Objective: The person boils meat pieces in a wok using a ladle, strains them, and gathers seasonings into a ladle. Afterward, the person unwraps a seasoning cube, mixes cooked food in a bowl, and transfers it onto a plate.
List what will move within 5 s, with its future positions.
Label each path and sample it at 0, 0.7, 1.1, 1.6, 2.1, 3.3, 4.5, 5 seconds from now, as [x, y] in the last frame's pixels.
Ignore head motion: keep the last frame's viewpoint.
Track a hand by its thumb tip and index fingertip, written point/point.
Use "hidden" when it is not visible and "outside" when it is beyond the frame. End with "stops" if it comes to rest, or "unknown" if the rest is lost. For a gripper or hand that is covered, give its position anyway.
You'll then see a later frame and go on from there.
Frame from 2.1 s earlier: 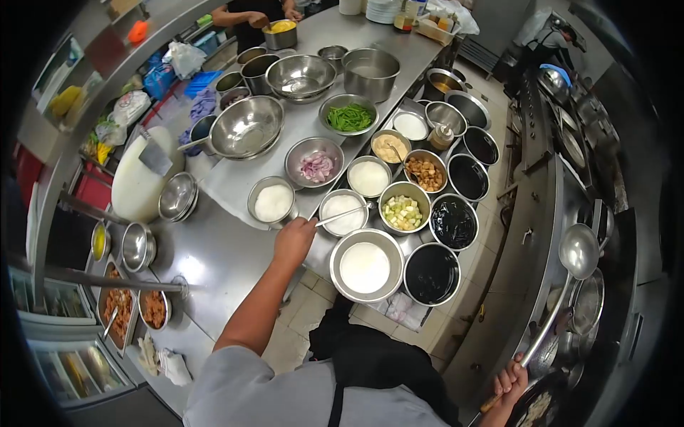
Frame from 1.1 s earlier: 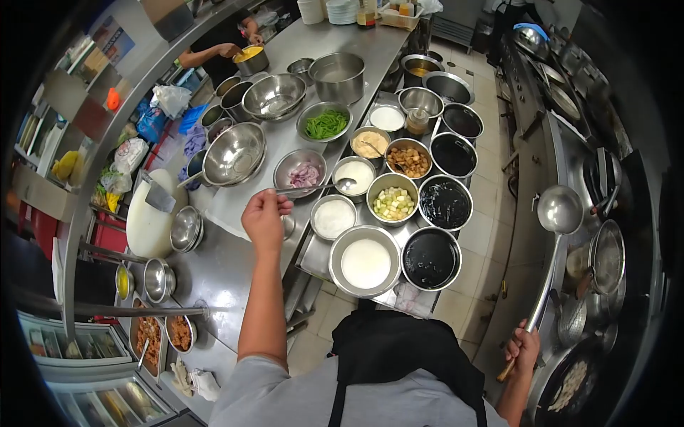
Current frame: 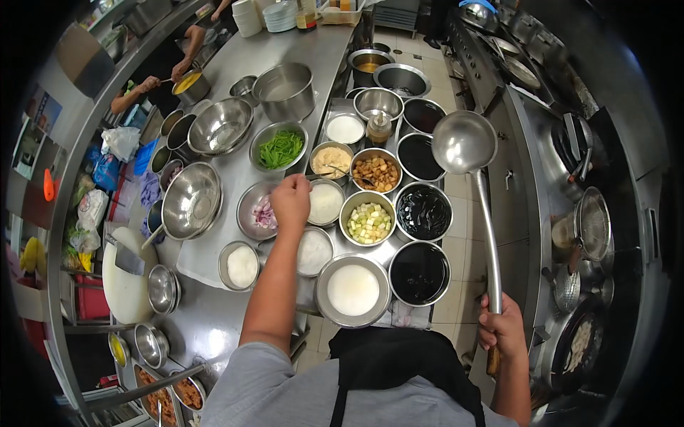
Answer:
long steel ladle with wooden grip: [484, 211] [420, 190] [448, 194] [447, 195] [428, 203] [432, 202] [419, 242] [397, 265]
small metal spoon: [324, 176] [312, 151] [331, 166] [329, 178] [336, 150] [317, 165] [287, 281] [290, 257]
left hand: [303, 176]/[303, 176] [290, 153]/[290, 154] [316, 172]/[314, 172] [310, 181]/[309, 183] [295, 158]/[298, 163] [292, 168]/[295, 172] [265, 290]/[268, 293] [250, 284]/[255, 285]
right hand: [483, 318]/[487, 304] [451, 287]/[450, 276] [464, 293]/[465, 281] [464, 293]/[464, 281] [449, 292]/[449, 278] [450, 295]/[451, 282] [476, 350]/[471, 334] [468, 361]/[462, 345]

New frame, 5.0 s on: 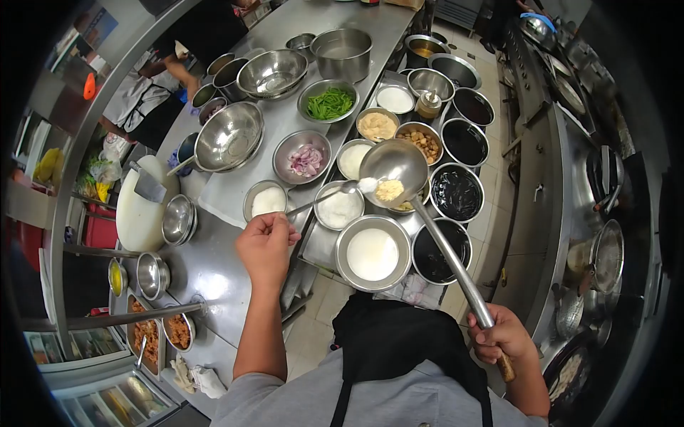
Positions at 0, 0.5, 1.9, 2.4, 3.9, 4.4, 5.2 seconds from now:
long steel ladle with wooden grip: [431, 226] hidden [461, 218] [458, 215] [590, 403] [559, 420] [570, 415]
small metal spoon: [327, 197] [322, 222] [356, 173] [361, 175] hidden hidden hidden
left hand: [280, 216]/[284, 219] [297, 235]/[297, 238] [342, 180]/[340, 180] [345, 182]/[342, 181] [409, 196]/[405, 152] [509, 331]/[534, 308] [528, 351]/[549, 330]

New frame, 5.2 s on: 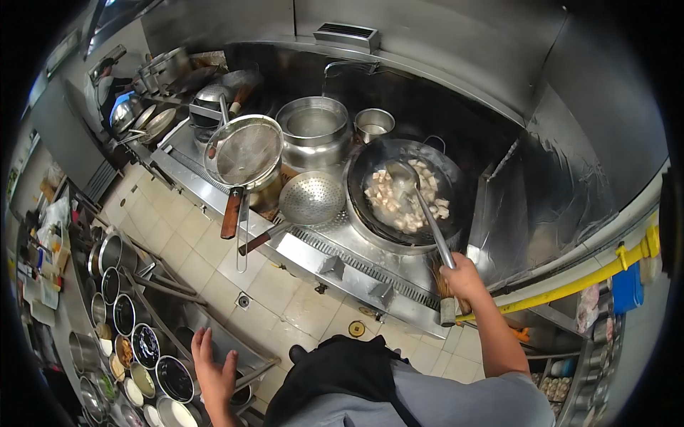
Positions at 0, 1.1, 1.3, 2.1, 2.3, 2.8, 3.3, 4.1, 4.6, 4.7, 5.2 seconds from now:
long steel ladle with wooden grip: [427, 213] [376, 225] [376, 225] hidden hidden hidden hidden hidden hidden hidden hidden
left hand: [230, 357]/[207, 331] [227, 364]/[206, 343] [214, 379]/[197, 366] [73, 259]/[77, 245] [74, 227]/[78, 218] [69, 204]/[72, 204] [71, 161]/[72, 156] [68, 176]/[69, 180] [60, 181]/[58, 184] [60, 184]/[59, 188] [53, 175]/[53, 179]
right hand: [442, 269]/[445, 266] [242, 201]/[231, 222] [246, 194]/[245, 214] [181, 157]/[193, 150] [165, 143]/[174, 140] [107, 141]/[113, 141] [94, 138]/[100, 137] [78, 148]/[80, 149] [75, 150]/[78, 149] [76, 152]/[80, 151] [41, 169]/[39, 169]

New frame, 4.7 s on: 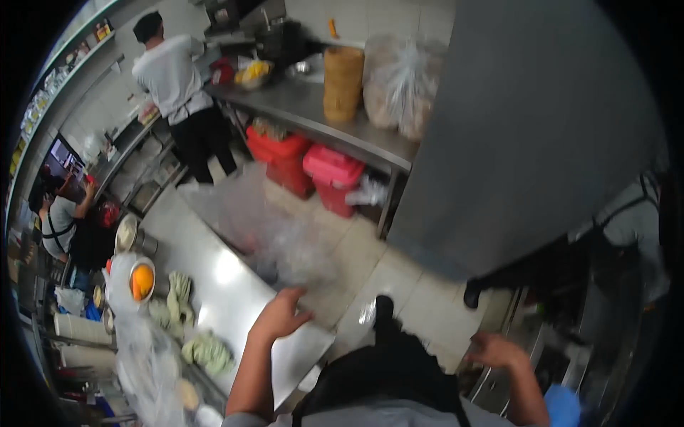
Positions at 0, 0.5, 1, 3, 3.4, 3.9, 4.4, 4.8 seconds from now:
clear plastic tub of seasoning cubes: hidden hidden hidden hidden hidden [281, 74] [294, 101] [292, 93]
green oval Knorr lid: hidden hidden hidden hidden hidden [288, 76] [303, 84] [304, 79]
left hand: [310, 315]/[303, 291] [347, 194]/[337, 183] [298, 102]/[302, 96] [293, 85]/[289, 83] [285, 19]/[288, 24] [276, 86]/[290, 84] [284, 110]/[286, 114] [297, 100]/[297, 101]
right hand: [467, 358]/[477, 339] [337, 62]/[337, 37] outside unknown

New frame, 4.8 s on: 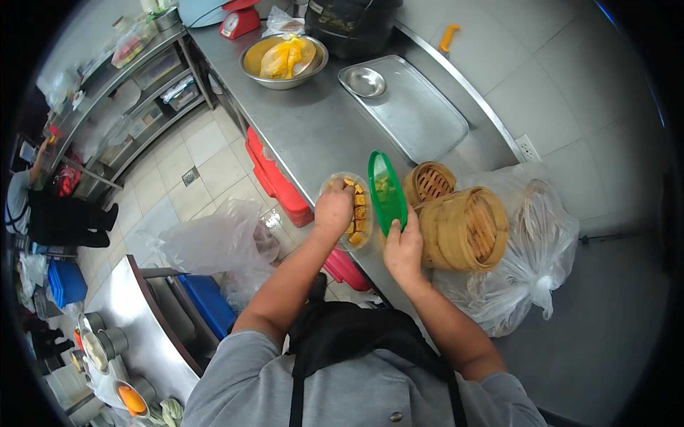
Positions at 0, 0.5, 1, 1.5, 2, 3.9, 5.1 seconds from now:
clear plastic tub of seasoning cubes: [353, 213] [353, 213] [353, 213] [343, 206] [331, 239] hidden hidden
green oval Knorr lid: [387, 194] [382, 199] [349, 206] [347, 199] [329, 229] hidden hidden
seasoning cube with gold foil wrapper: hidden hidden [318, 234] hidden hidden [497, 219] outside
left hand: [348, 200]/[348, 197] [349, 198]/[345, 193] [310, 211]/[322, 213] [321, 213]/[328, 217] [305, 237]/[310, 235] [506, 212]/[506, 200] outside
right hand: [396, 221]/[404, 199] [388, 230]/[395, 209] [337, 217]/[352, 186] [328, 217]/[340, 184] [340, 251]/[331, 219] unknown

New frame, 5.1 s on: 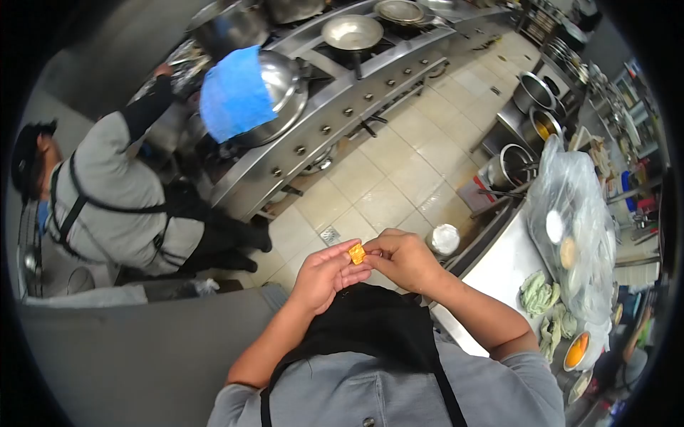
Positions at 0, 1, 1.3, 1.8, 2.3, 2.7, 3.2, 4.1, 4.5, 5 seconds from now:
seasoning cube with gold foil wrapper: [357, 254] [495, 67] [500, 37] [507, 16] [526, 9] [526, 2] [541, 5] [545, 4] [548, 14] [562, 16]
left hand: [347, 254]/[357, 241] [493, 65]/[496, 63] [499, 34]/[502, 30] [501, 10]/[502, 10] [523, 6]/[523, 6] outside [539, 4]/[539, 4] outside outside [563, 17]/[564, 19]
right hand: [371, 260]/[368, 252] [496, 69]/[492, 71] [500, 41]/[496, 41] [510, 16]/[509, 19] [527, 11]/[527, 13] [529, 4]/[527, 4] [542, 5]/[542, 6] [547, 5]/[547, 6] [549, 14]/[549, 15] [563, 17]/[564, 18]

